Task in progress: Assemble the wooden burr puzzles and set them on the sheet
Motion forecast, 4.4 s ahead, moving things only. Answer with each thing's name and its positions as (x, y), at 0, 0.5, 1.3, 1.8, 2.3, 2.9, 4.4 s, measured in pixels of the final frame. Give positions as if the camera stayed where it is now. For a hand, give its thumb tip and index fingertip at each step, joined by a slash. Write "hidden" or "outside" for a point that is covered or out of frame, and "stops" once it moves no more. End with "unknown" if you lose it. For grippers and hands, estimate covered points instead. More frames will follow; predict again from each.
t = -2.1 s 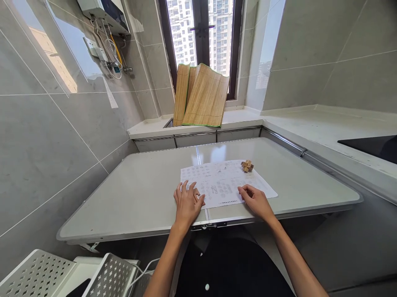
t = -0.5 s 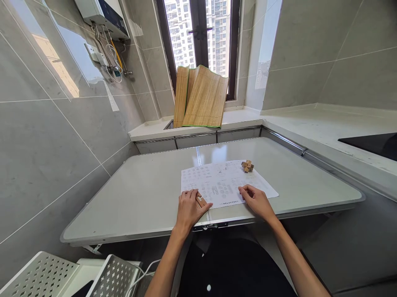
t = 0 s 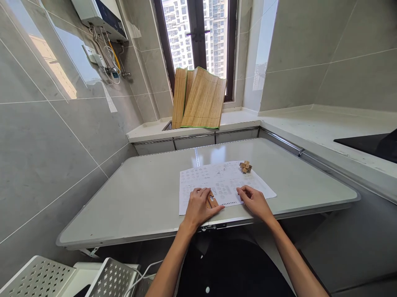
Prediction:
cross-notched wooden puzzle slat: (213, 201) (223, 203) (222, 201) stops
left hand: (222, 208)/(214, 191) (237, 212)/(226, 194) (219, 215)/(213, 192) (219, 217)/(211, 194) (217, 215)/(210, 194) (215, 213)/(212, 196) (205, 203)/(202, 201)
right hand: (237, 188)/(240, 198) (236, 188)/(239, 198) (229, 198)/(231, 200) (227, 212)/(224, 199) (226, 211)/(226, 204) (226, 207)/(225, 200) (216, 211)/(215, 192)

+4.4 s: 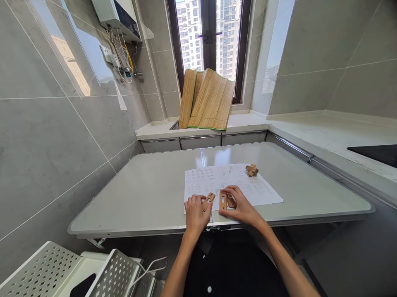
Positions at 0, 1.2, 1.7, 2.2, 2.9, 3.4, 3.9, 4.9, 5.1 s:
notched wooden puzzle slat: (208, 201) (214, 199) (215, 200) (214, 200) (213, 196) (214, 197) (215, 197) (214, 194) (211, 192)
slotted wooden puzzle slat: (223, 201) (225, 197) (224, 198) (222, 196) (218, 191) (220, 191) (216, 198) (213, 199) (210, 196)
left hand: (210, 203)/(206, 200) (213, 201)/(214, 205) (214, 202)/(215, 206) (214, 201)/(215, 205) (210, 198)/(214, 201) (213, 203)/(217, 200) (215, 203)/(217, 205) (213, 201)/(215, 207) (211, 201)/(215, 204)
right hand: (220, 211)/(221, 193) (223, 208)/(222, 188) (224, 205)/(219, 188) (225, 205)/(216, 188) (224, 201)/(220, 187) (227, 199)/(222, 197) (223, 206)/(219, 205) (223, 204)/(221, 202) (228, 195)/(229, 193)

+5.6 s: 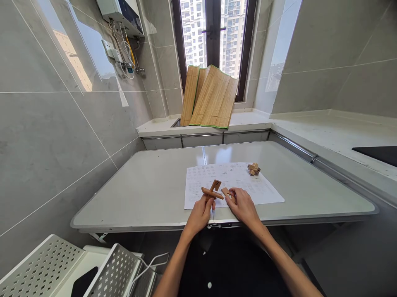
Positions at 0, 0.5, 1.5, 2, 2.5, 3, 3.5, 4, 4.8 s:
notched wooden puzzle slat: (214, 190) (212, 189) (202, 186) (205, 187) (210, 191) (215, 195) (243, 181) (264, 181) (263, 180)
slotted wooden puzzle slat: (212, 194) (211, 193) (200, 189) (202, 189) (208, 195) (213, 199) (243, 180) (262, 181) (262, 180)
cross-notched wooden puzzle slat: (228, 194) (229, 195) (213, 191) (213, 193) (216, 195) (218, 197) (245, 180) (265, 181) (265, 181)
left hand: (212, 198)/(215, 205) (212, 198)/(214, 205) (202, 191)/(203, 201) (205, 192)/(211, 197) (211, 201)/(211, 209) (219, 207)/(218, 213) (219, 206)/(221, 212) stops
right hand: (227, 196)/(229, 192) (227, 193)/(229, 197) (219, 193)/(216, 195) (219, 193)/(216, 194) (216, 195)/(211, 198) (220, 193)/(217, 197) (250, 181)/(249, 185) (269, 181)/(271, 185) (239, 193)/(241, 199)

